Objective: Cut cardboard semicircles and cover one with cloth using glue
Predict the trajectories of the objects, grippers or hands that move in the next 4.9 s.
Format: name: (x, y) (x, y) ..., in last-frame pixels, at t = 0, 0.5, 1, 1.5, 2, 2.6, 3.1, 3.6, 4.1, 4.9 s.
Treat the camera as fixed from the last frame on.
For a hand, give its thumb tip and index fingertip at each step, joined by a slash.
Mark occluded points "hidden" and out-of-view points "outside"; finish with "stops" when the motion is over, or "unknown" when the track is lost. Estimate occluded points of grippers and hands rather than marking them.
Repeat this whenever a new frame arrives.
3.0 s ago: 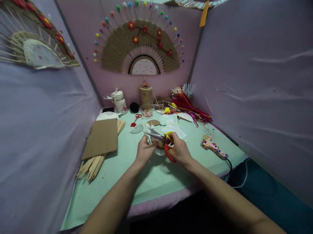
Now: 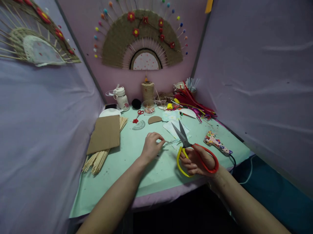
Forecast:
large scissors with red and yellow handles: (187, 146) (187, 147) (184, 150) (175, 140) (169, 140) (169, 135) (169, 134) (179, 141) (180, 143) (182, 145)
cardboard semicircle with white cloth: (155, 149) (155, 149) (156, 148) (156, 149) (157, 150) (158, 138) (158, 139) (152, 138) (154, 139) (156, 141)
left hand: (164, 140)/(164, 142) (156, 138)/(159, 136) (155, 145)/(152, 140) (149, 137)/(148, 134) (158, 144)/(155, 140) (159, 141)/(160, 135) (161, 140)/(160, 130) (152, 129)/(152, 128) (153, 130)/(154, 129) (155, 131)/(156, 131)
right hand: (192, 144)/(186, 157) (190, 147)/(186, 157) (184, 153)/(182, 161) (169, 141)/(168, 149) (164, 139)/(163, 146) (165, 141)/(171, 135) (166, 139)/(169, 134) (176, 146)/(180, 140) (179, 147)/(183, 142) (183, 150)/(188, 149)

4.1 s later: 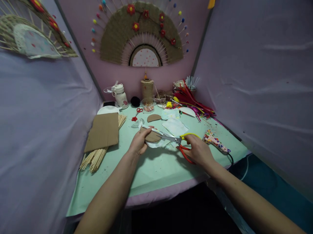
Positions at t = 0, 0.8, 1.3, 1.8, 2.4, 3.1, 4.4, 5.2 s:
large scissors with red and yellow handles: (179, 141) (181, 143) (182, 144) (185, 146) (185, 144) (186, 145) (186, 145) (183, 144)
cardboard semicircle with white cloth: (153, 137) (156, 139) (156, 139) (158, 140) (156, 138) (156, 139) (157, 139) (159, 142)
left hand: (152, 128)/(153, 127) (154, 129)/(155, 129) (153, 128)/(155, 129) (155, 129)/(156, 130) (153, 127)/(153, 129) (153, 128)/(154, 130) (153, 129)/(153, 130) (157, 130)/(157, 132)
right hand: (178, 145)/(182, 140) (182, 148)/(187, 148) (183, 150)/(187, 148) (184, 153)/(190, 150) (186, 150)/(191, 147) (186, 151)/(194, 150) (187, 151)/(192, 149) (184, 150)/(189, 146)

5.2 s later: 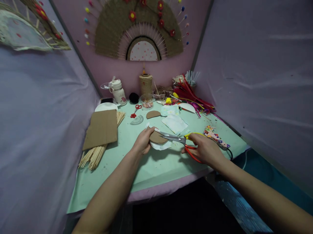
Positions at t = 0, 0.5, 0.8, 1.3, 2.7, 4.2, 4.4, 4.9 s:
left hand: (156, 127)/(157, 128) (156, 126)/(156, 127) (157, 126)/(157, 128) (157, 126)/(156, 127) (154, 123)/(159, 127) (162, 130)/(163, 128) (159, 128)/(160, 127) (157, 126)/(158, 127)
right hand: (184, 146)/(188, 142) (183, 147)/(192, 146) (184, 147)/(190, 144) (184, 148)/(192, 146) (183, 144)/(188, 143) (186, 143)/(194, 142) (188, 146)/(195, 145) (180, 146)/(184, 145)

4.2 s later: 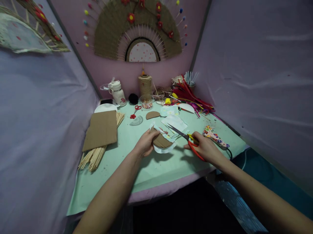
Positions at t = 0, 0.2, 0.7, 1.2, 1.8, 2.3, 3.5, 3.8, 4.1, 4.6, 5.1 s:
large scissors with red and yellow handles: (187, 137) (187, 140) (178, 141) (176, 139) (179, 140) (179, 140) (174, 131) (170, 132) (170, 135) (171, 135) (172, 129)
cardboard semicircle with white cloth: (162, 141) (160, 139) (161, 139) (162, 138) (165, 140) (166, 142) (159, 137) (153, 134) (155, 135) (157, 135) (154, 134)
left hand: (162, 131)/(163, 128) (159, 129)/(159, 127) (157, 126)/(158, 128) (151, 124)/(161, 125) (164, 131)/(162, 127) (167, 137)/(165, 129) (157, 128)/(157, 126) (150, 129)/(152, 122) (151, 131)/(155, 120) (153, 131)/(158, 121) (150, 130)/(155, 120)
right hand: (186, 143)/(194, 143) (188, 146)/(194, 145) (180, 146)/(184, 145) (178, 143)/(182, 142) (180, 145)/(185, 144) (179, 145)/(184, 143) (172, 135)/(178, 133) (169, 137)/(174, 133) (170, 139)/(174, 136) (171, 138)/(176, 138) (169, 130)/(174, 133)

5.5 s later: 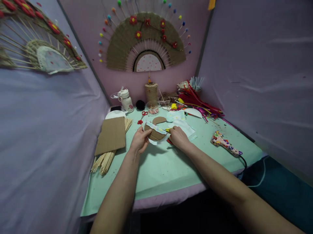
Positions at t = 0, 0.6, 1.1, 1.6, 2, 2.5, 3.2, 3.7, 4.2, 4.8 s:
large scissors with red and yellow handles: (169, 133) (175, 134) stops
cardboard semicircle with white cloth: (155, 133) (155, 133) (164, 125) (162, 129) (164, 143) (165, 140) (165, 143) (165, 143) (164, 143) (162, 128)
left hand: (154, 129)/(152, 123) (154, 128)/(150, 125) (148, 124)/(150, 123) (163, 132)/(161, 128) (163, 134)/(161, 130) (163, 133)/(159, 128) (165, 135)/(162, 130) (164, 134)/(163, 129) (165, 135)/(163, 131) (155, 127)/(151, 124)
right hand: (169, 134)/(169, 134) (162, 142)/(159, 134) (165, 130)/(163, 127) (167, 127)/(164, 126) (165, 134)/(162, 128) (167, 130)/(167, 128) (167, 133)/(166, 131) (168, 134)/(164, 130) (168, 130)/(166, 131) (171, 126)/(174, 128)

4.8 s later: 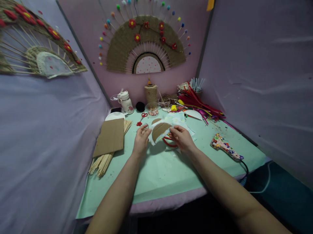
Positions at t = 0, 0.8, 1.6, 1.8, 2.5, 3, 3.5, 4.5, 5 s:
cardboard semicircle with white cloth: (159, 131) (152, 131) (151, 131) (150, 131) (147, 128) (155, 131) stops
left hand: (153, 130)/(150, 126) (159, 133)/(157, 135) (156, 131)/(156, 134) (156, 131)/(156, 134) (152, 130)/(152, 129) (160, 134)/(160, 133) (159, 133)/(158, 133) (163, 135)/(163, 136) (159, 132)/(157, 131)
right hand: (169, 129)/(172, 130) (163, 131)/(164, 137) (161, 138)/(162, 138) (162, 138)/(161, 140) (166, 131)/(165, 134) (160, 140)/(159, 126) (165, 131)/(165, 132) (164, 136)/(163, 130) (166, 130)/(167, 135)

